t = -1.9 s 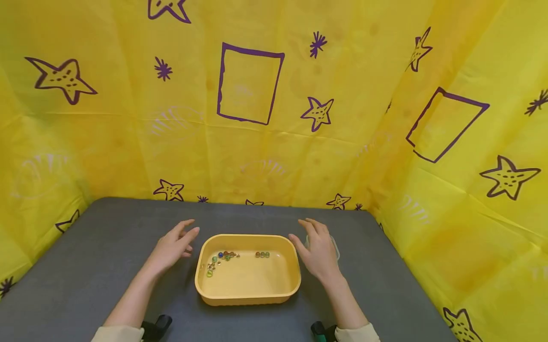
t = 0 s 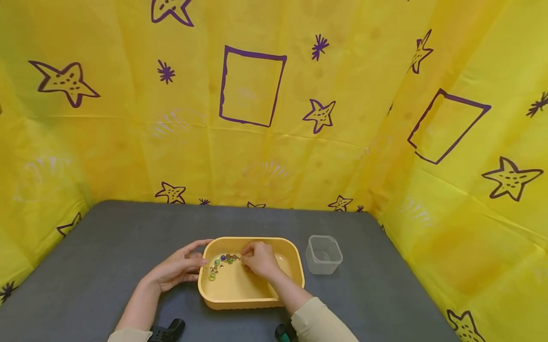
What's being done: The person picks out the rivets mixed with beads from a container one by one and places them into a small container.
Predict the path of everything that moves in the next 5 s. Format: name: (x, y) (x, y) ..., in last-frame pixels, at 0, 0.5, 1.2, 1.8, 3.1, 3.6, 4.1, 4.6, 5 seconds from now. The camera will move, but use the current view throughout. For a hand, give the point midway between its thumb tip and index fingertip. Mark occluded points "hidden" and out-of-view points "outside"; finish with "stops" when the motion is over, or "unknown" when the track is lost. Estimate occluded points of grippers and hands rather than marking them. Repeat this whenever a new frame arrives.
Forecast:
small metal rivet: (240, 258) (240, 258) (240, 260) (241, 260) (247, 246) (264, 236) (285, 229) (309, 227) (321, 228)
right hand: (237, 260) (236, 261) (236, 262) (237, 262) (244, 244) (263, 235) (286, 229) (310, 227) (320, 228)

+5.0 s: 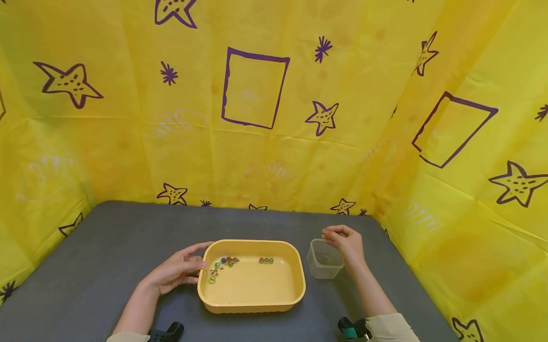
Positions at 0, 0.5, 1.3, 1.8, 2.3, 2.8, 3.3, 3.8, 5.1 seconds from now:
right hand: (322, 232) (324, 237) (326, 237) (325, 238) (321, 237) (312, 235) (299, 235) (281, 240) (245, 252)

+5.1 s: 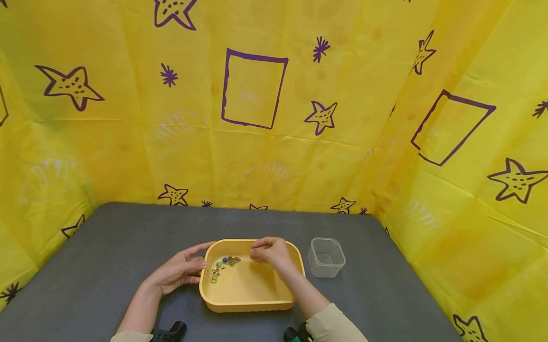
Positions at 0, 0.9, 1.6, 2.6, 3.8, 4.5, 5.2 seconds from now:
right hand: (246, 251) (234, 261) (234, 261) (233, 264) (233, 263) (234, 260) (240, 255)

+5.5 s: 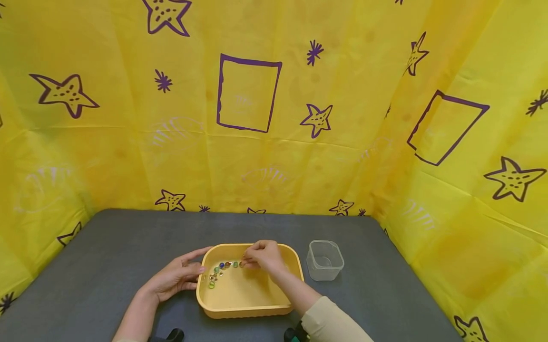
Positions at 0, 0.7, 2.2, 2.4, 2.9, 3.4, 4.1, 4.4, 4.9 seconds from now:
small metal rivet: (244, 256) (257, 245) (308, 235) (313, 237) (320, 241) hidden hidden hidden hidden
right hand: (241, 256) (252, 246) (306, 233) (312, 236) (319, 240) (323, 241) (326, 242) (325, 241) (319, 239)

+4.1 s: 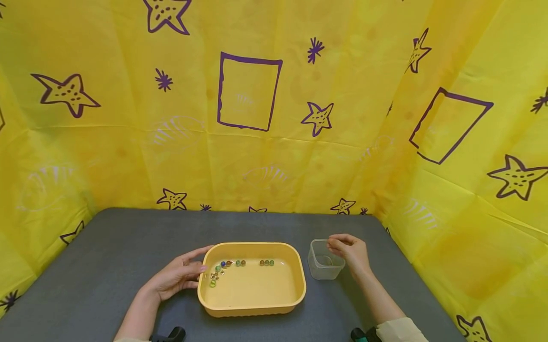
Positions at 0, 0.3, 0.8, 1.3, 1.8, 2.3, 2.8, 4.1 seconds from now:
right hand: (327, 241) (326, 240) (320, 238) (310, 237) (298, 236) (282, 239) (265, 245) (226, 255)

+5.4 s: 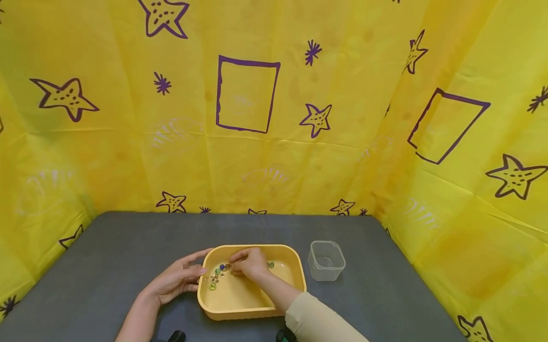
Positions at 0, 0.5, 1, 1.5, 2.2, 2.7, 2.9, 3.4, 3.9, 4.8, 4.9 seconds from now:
small metal rivet: hidden hidden (230, 266) (231, 263) (237, 256) hidden hidden hidden hidden hidden hidden
right hand: (225, 267) (225, 271) (224, 267) (226, 261) (233, 252) (250, 243) (262, 239) (284, 230) (308, 229) (328, 234) (329, 235)

